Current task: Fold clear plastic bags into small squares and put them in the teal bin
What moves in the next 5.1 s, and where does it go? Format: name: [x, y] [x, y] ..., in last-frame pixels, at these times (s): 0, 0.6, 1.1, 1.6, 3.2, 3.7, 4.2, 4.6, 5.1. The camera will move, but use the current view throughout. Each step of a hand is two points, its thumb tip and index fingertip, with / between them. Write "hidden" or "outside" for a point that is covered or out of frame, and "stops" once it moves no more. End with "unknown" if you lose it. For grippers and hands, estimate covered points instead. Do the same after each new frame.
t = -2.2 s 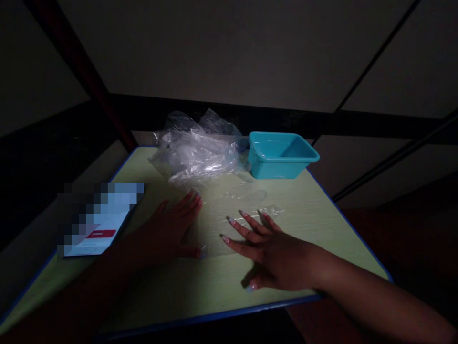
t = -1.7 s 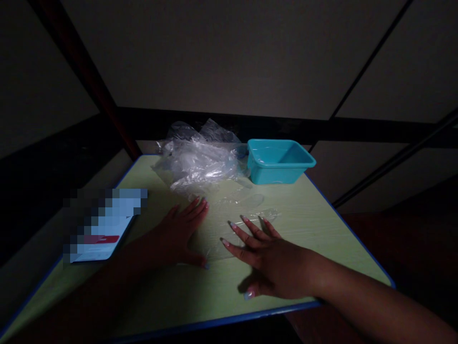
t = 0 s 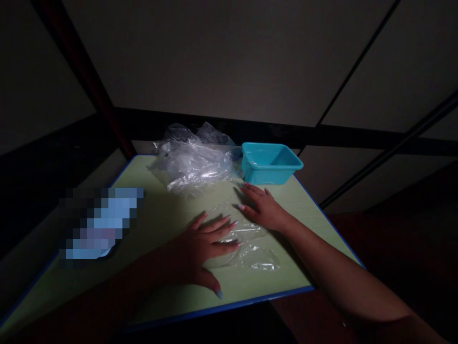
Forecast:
left hand: [223, 295]/[242, 245] [214, 237]/[217, 211] [212, 242]/[218, 216] [210, 240]/[215, 216] [205, 229]/[212, 217] [207, 233]/[210, 218] [222, 259]/[229, 218] [218, 243]/[218, 204] [214, 244]/[215, 212]
right hand: [241, 208]/[238, 188] [244, 198]/[243, 192] [242, 199]/[243, 193] [241, 199]/[243, 199] [244, 227]/[243, 230] [245, 222]/[245, 231] [246, 222]/[240, 226] [232, 254]/[223, 216] [239, 263]/[224, 224]

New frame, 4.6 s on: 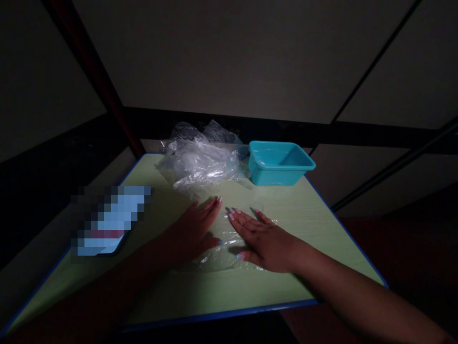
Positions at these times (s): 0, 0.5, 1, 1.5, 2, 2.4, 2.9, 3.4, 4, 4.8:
left hand: [222, 245]/[223, 205] [218, 245]/[220, 212] [218, 247]/[220, 213] [220, 250]/[219, 206] [222, 253]/[216, 209] [221, 247]/[219, 209] [231, 240]/[227, 208] [216, 225]/[198, 198] [221, 230]/[212, 204] [230, 259]/[229, 217]
right hand: [236, 257]/[228, 218] [244, 267]/[228, 225] [254, 276]/[236, 226] [237, 236]/[232, 199] [226, 241]/[218, 212] [234, 243]/[227, 211] [232, 248]/[228, 211] [233, 249]/[227, 211] [233, 251]/[227, 211] [235, 258]/[229, 212]

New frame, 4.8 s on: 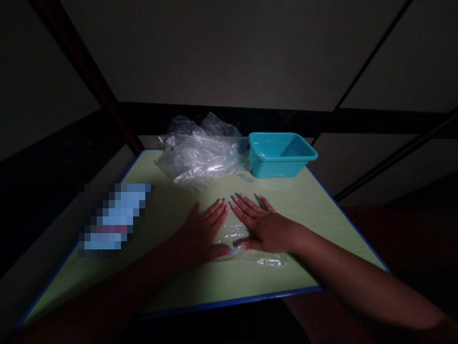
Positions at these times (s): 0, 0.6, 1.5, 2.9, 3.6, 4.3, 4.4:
left hand: [233, 251]/[231, 210] [226, 245]/[223, 206] [219, 229]/[217, 193] [123, 165]/[141, 186] [149, 167]/[146, 193] [131, 163]/[179, 166] [133, 162]/[187, 160]
right hand: [237, 249]/[230, 206] [235, 253]/[227, 209] [245, 221]/[235, 193] [255, 201]/[254, 194] [253, 205]/[253, 197] stops

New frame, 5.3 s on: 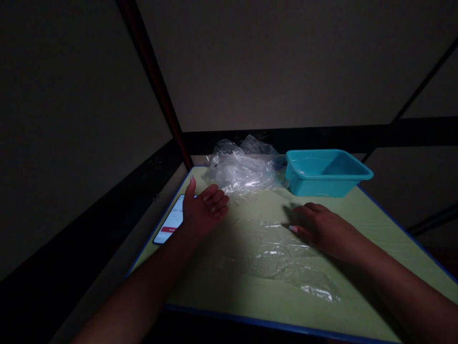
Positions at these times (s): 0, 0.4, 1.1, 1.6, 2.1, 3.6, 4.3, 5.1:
flat clear plastic bag: [272, 246] [272, 246] [272, 246] [272, 246] [272, 246] [270, 241] [270, 242] [262, 242]
left hand: [194, 178]/[202, 199] [194, 179]/[198, 203] [189, 180]/[193, 213] [185, 182]/[193, 214] [200, 178]/[207, 209] [244, 220]/[239, 210] [242, 212]/[233, 214] [236, 197]/[233, 209]
right hand: [294, 225]/[293, 211] [294, 226]/[292, 211] [294, 225]/[292, 213] [294, 226]/[291, 213] [293, 226]/[292, 212] [296, 217]/[302, 215] [295, 212]/[297, 207] [285, 311]/[270, 294]

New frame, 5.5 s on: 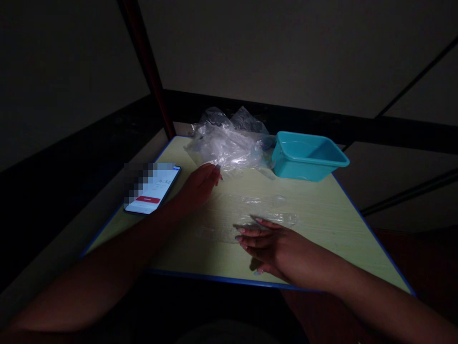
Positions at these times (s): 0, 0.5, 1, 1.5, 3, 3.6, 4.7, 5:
flat clear plastic bag: [242, 215] [244, 215] [242, 210] [240, 210] [242, 206] stops
left hand: [219, 168]/[217, 183] [236, 236]/[231, 217] [218, 226]/[219, 220] [216, 214]/[212, 216] [218, 196]/[214, 199] [215, 195]/[210, 197] stops
right hand: [254, 273]/[236, 253] [258, 266]/[241, 250] [262, 239]/[250, 230] [261, 229]/[255, 219] [267, 209]/[270, 212] [268, 208]/[271, 211] stops

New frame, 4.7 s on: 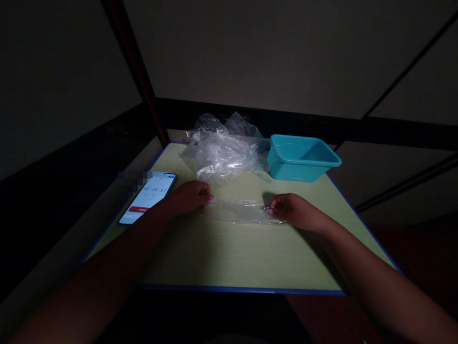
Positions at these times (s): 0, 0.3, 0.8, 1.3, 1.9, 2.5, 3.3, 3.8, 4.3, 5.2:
flat clear plastic bag: [240, 211] [240, 210] [239, 210] [238, 208] [238, 209] [240, 210] [249, 209] stops
left hand: [213, 198]/[206, 203] [211, 199]/[206, 203] [207, 198]/[205, 202] [208, 198]/[203, 203] [212, 196]/[204, 198] [243, 240]/[252, 209] [242, 246]/[256, 219] stops
right hand: [267, 213]/[272, 215] [269, 210]/[272, 213] [267, 205]/[270, 210] [265, 203]/[271, 206] [266, 203]/[270, 205] [266, 203]/[270, 205] [276, 199]/[281, 203] [276, 196]/[282, 201] [281, 196]/[289, 201] [286, 218]/[289, 222]

